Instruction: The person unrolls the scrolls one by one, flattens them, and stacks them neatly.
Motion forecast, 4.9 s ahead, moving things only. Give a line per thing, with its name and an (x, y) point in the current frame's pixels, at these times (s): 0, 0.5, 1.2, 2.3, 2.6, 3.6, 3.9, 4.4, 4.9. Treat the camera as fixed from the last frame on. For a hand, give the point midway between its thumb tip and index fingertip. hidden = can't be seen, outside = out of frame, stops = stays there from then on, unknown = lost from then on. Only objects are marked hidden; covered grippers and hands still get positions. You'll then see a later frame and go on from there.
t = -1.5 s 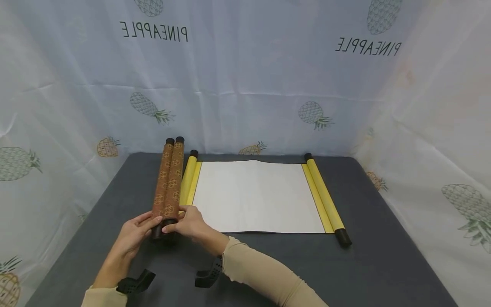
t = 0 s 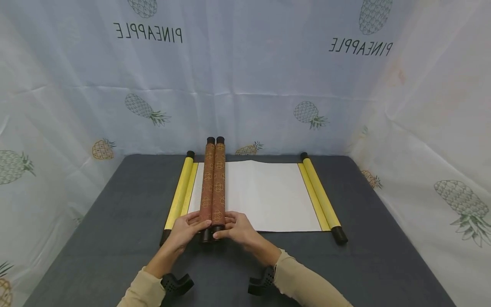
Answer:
brown patterned scroll: (213, 185) (228, 188) (237, 192) stops
left hand: (204, 218) (220, 220) (229, 219) (233, 217) (233, 216) (229, 218) (229, 219) (224, 218) (221, 218)
right hand: (216, 226) (232, 228) (241, 229) (246, 218) (244, 215) (243, 217) (245, 218) (248, 218) (249, 216)

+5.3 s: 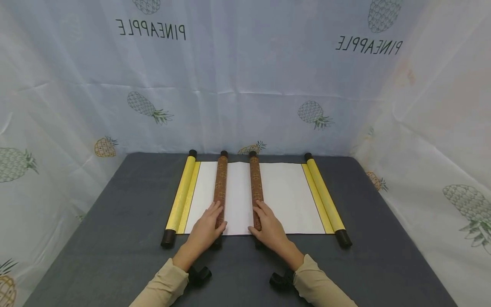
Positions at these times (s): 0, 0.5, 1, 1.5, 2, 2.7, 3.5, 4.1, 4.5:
left hand: (222, 218) (218, 218) (213, 218) (211, 222) (207, 219) (202, 217) stops
right hand: (250, 220) (255, 220) (257, 222) (259, 224) (259, 224) (266, 222) stops

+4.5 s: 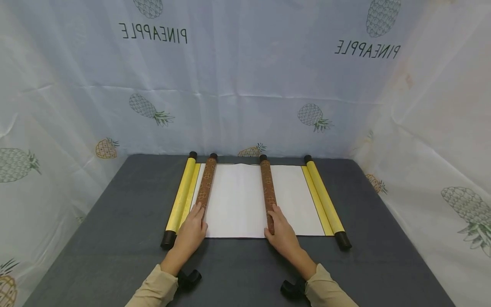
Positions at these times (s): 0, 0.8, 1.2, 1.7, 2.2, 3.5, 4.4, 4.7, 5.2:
left hand: (201, 218) (197, 218) (196, 216) (193, 217) (193, 216) (189, 216) stops
right hand: (268, 223) (272, 223) (274, 222) (279, 222) (280, 222) (289, 221) (294, 221) (297, 220) (298, 220)

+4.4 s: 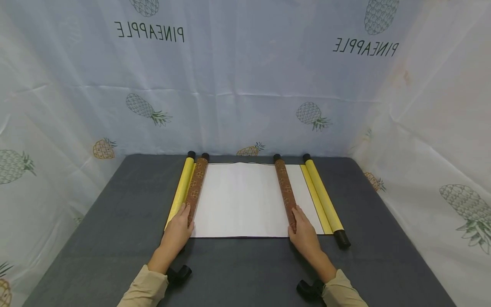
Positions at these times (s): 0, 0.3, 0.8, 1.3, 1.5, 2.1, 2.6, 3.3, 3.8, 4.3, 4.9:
brown patterned scroll: (241, 198) (242, 198) (243, 198) (243, 198) (244, 198) (247, 198) (247, 198) stops
right hand: (293, 220) (296, 220) (297, 219) (297, 222) (299, 221) (306, 221) (308, 221) (310, 221) (313, 221) (317, 219) (320, 221)

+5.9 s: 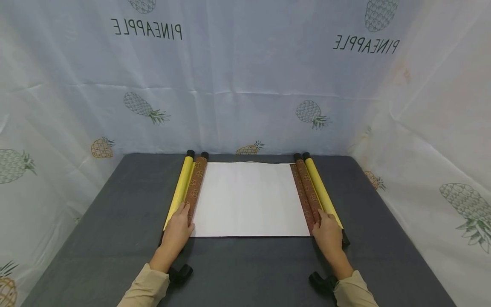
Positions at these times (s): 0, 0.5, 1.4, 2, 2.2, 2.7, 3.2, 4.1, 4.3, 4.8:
brown patterned scroll: (250, 197) (251, 198) (251, 198) (248, 197) (247, 197) (245, 198) (245, 197) (242, 197) stops
left hand: (188, 217) (188, 217) (189, 220) (183, 213) (183, 213) (181, 218) (177, 215) (169, 212) (167, 211) (163, 213)

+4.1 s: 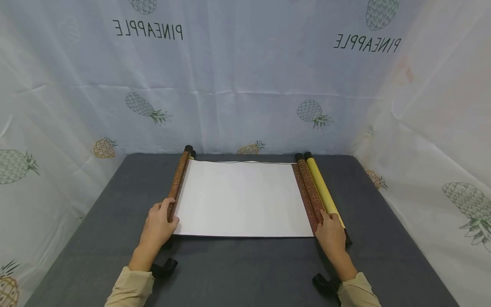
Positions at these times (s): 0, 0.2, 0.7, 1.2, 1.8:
left hand: (170, 211) (168, 210) (165, 212) (157, 215) unknown

